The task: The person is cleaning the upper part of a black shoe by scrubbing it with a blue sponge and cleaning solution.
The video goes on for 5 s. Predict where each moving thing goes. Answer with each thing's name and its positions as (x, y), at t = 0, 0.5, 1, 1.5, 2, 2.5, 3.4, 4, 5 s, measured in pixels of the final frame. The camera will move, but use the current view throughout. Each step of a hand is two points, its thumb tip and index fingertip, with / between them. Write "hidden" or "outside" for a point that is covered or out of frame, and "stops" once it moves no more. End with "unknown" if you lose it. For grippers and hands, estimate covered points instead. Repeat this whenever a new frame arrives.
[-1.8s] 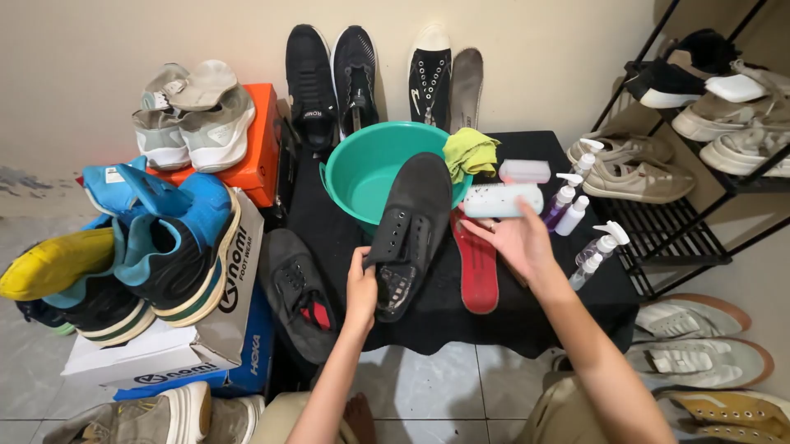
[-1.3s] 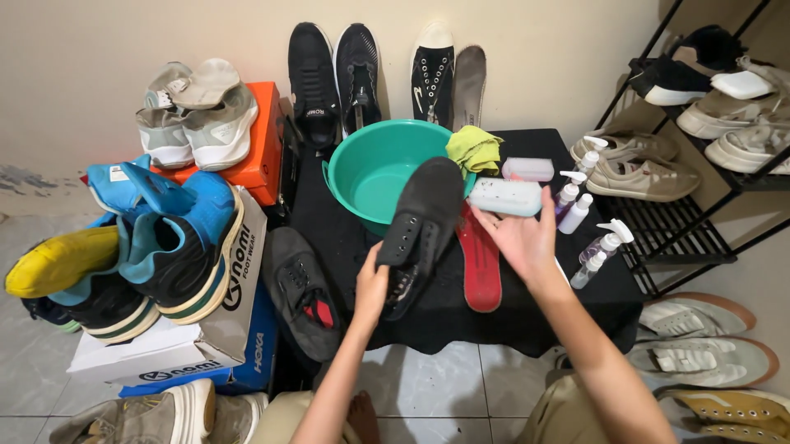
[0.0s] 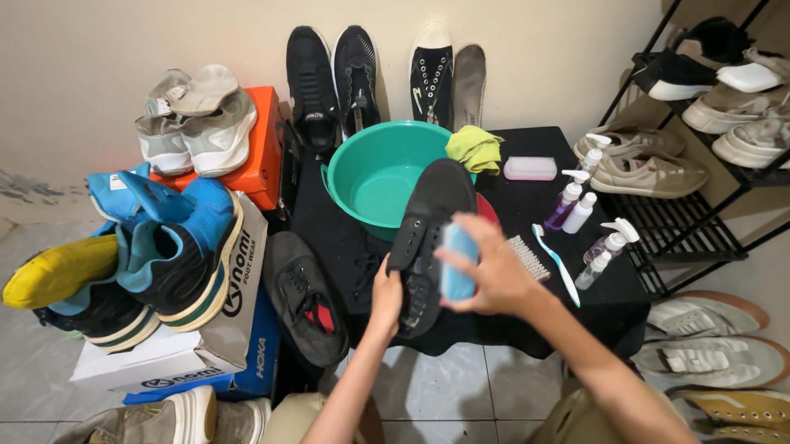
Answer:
black laceless canvas shoe: (430, 242) (404, 232) (399, 232) (408, 238) (408, 238) (403, 239) (401, 235) (397, 236) (432, 251)
blue scrub brush with white bristles: (458, 261) (432, 309) (424, 308) (442, 274) (449, 266) (450, 276) (425, 318) (424, 330) (462, 268)
left hand: (394, 259)/(395, 245) (371, 256)/(368, 242) (367, 253)/(364, 241) (376, 259)/(374, 248) (377, 260)/(377, 245) (371, 262)/(371, 247) (365, 255)/(365, 244) (363, 261)/(368, 245) (399, 272)/(396, 252)
right hand: (440, 302)/(434, 252) (422, 349)/(407, 312) (414, 350)/(401, 312) (418, 314)/(420, 262) (429, 309)/(428, 255) (429, 319)/(438, 268) (414, 358)/(401, 315) (426, 372)/(404, 335) (435, 301)/(440, 253)

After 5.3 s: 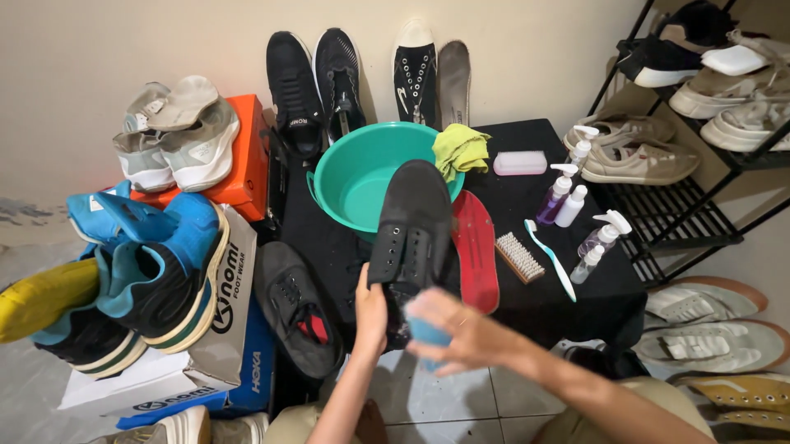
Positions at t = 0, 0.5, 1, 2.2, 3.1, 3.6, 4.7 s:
black laceless canvas shoe: (409, 247) (400, 246) (415, 251) (412, 248) (390, 242) (402, 245) (398, 240)
blue scrub brush with white bristles: (428, 335) (434, 336) (451, 290) (448, 297) (443, 333) (441, 349) (435, 353)
left hand: (376, 271)/(388, 267) (370, 272)/(368, 256) (389, 277)/(386, 260) (376, 273)/(373, 253) (360, 269)/(367, 249) (372, 264)/(381, 256) (368, 268)/(365, 246)
right hand: (431, 371)/(411, 347) (429, 376)/(410, 344) (433, 335)/(425, 281) (423, 336)/(429, 286) (429, 380)/(438, 339) (446, 404)/(436, 365) (428, 396)/(415, 371)

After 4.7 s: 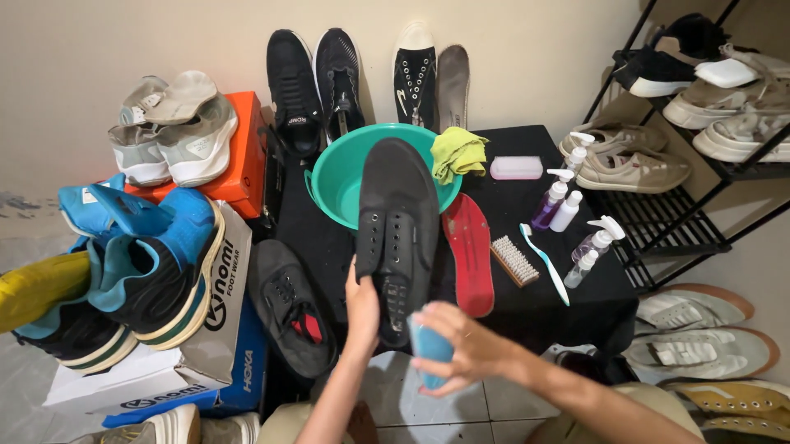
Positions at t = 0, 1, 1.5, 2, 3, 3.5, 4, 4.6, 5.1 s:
black laceless canvas shoe: (396, 239) (395, 235) (404, 239) (414, 242) stops
blue scrub brush with white bristles: (431, 353) (429, 312) (454, 274) (440, 283) (465, 255) stops
left hand: (365, 267)/(363, 245) (361, 264)/(361, 243) (370, 270)/(367, 247) (373, 275)/(373, 249) (374, 276)/(382, 258) stops
right hand: (423, 396)/(411, 370) (414, 357)/(402, 308) (448, 295)/(438, 288) (449, 299)/(442, 281) (462, 268)/(459, 248) stops

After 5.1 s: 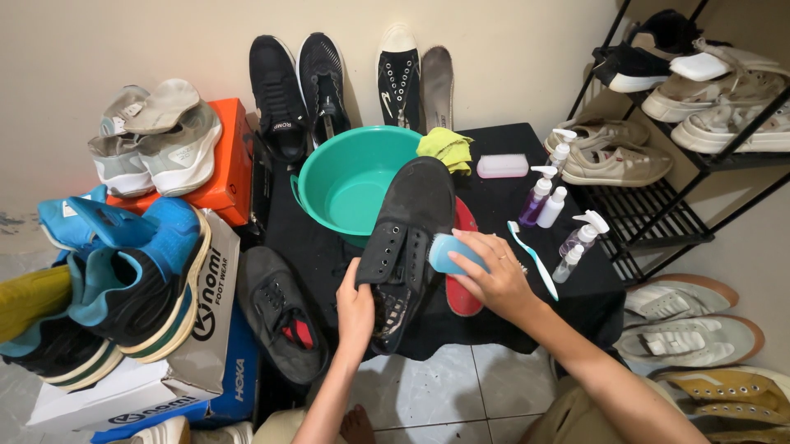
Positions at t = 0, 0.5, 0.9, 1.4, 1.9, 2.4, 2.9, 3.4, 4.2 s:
black laceless canvas shoe: (406, 249) (386, 243) (417, 256) (422, 259) (424, 261) (400, 247) (401, 248) (405, 249) (384, 245)
blue scrub brush with white bristles: (453, 255) (429, 308) (455, 260) (463, 246) (468, 243) (452, 269) (456, 261) (455, 259) (427, 303)
left hand: (363, 276)/(370, 258) (353, 271)/(350, 249) (377, 283)/(375, 258) (381, 285)/(387, 262) (380, 286)/(387, 266) (358, 286)/(368, 275) (360, 283)/(367, 272) (363, 287)/(371, 272) (353, 275)/(361, 277)
right hand: (452, 271)/(446, 253) (429, 319)/(418, 312) (446, 276)/(447, 252) (452, 259)/(454, 237) (455, 255)/(460, 229) (437, 283)/(448, 258) (445, 272)/(447, 251) (443, 273)/(454, 249) (421, 321)/(422, 291)

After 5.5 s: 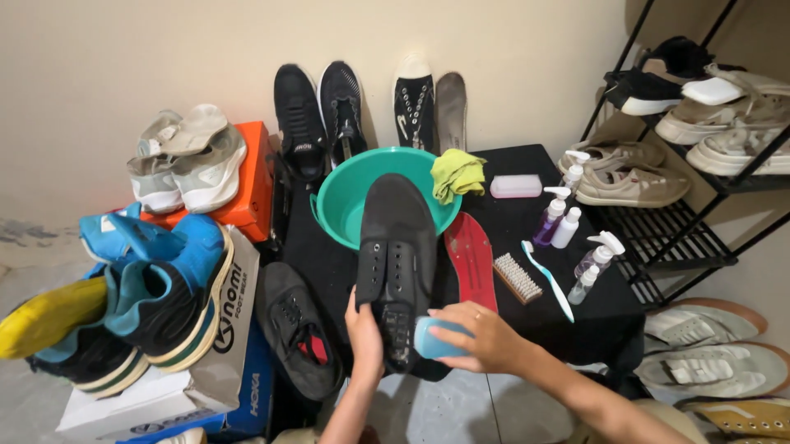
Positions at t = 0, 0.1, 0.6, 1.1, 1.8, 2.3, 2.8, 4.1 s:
black laceless canvas shoe: (396, 269) (405, 269) (411, 271) (410, 268) (406, 265) (407, 267) (462, 283) (453, 288)
blue scrub brush with white bristles: (441, 338) (460, 304) (454, 311) (450, 319) (453, 314) (458, 307) (513, 265) (497, 256)
left hand: (367, 296)/(373, 277) (373, 295)/(384, 283) (379, 298)/(390, 293) (376, 296)/(386, 292) (372, 295)/(375, 273) (379, 287)/(375, 268) (432, 306)/(434, 300) (455, 306)/(437, 282)
right hand: (438, 357)/(434, 328) (449, 330)/(462, 293) (440, 332)/(445, 298) (441, 343)/(440, 311) (452, 330)/(449, 319) (459, 326)/(453, 309) (527, 250)/(525, 245) (498, 253)/(508, 230)

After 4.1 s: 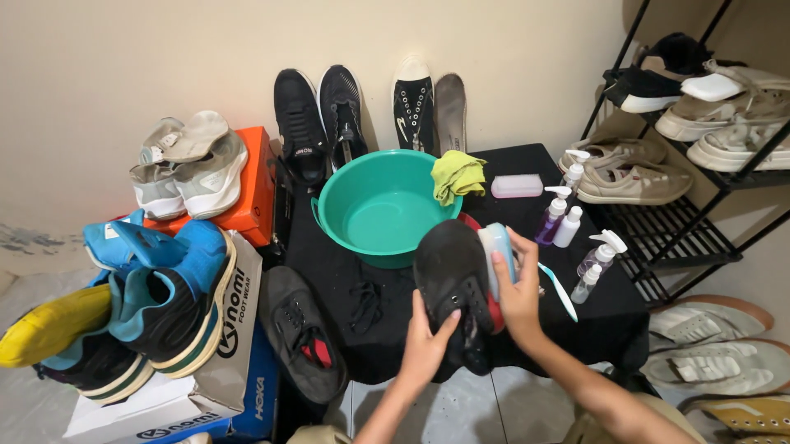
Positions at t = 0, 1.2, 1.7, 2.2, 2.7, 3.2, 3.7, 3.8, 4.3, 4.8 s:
black laceless canvas shoe: (454, 291) (450, 325) (448, 323) (440, 319) (450, 329) (433, 314) (411, 317) stops
blue scrub brush with white bristles: (497, 258) (451, 290) (466, 290) (476, 281) (488, 273) (516, 249) (480, 261) (484, 254) (494, 246) (492, 251)
left hand: (457, 309)/(438, 285) (445, 313)/(431, 316) (443, 312)/(432, 309) (434, 309)/(426, 303) (445, 316)/(436, 312) (425, 306)/(414, 300) (405, 316)/(396, 298) (404, 316)/(393, 295) (400, 321)/(386, 292) (400, 321)/(388, 296)
right hand: (499, 255)/(509, 232) (443, 308)/(439, 288) (456, 311)/(457, 279) (465, 303)/(466, 273) (475, 285)/(481, 267) (520, 242)/(526, 218) (466, 273)/(485, 248) (472, 266)/(489, 244) (482, 255)/(499, 238) (479, 263)/(495, 244)

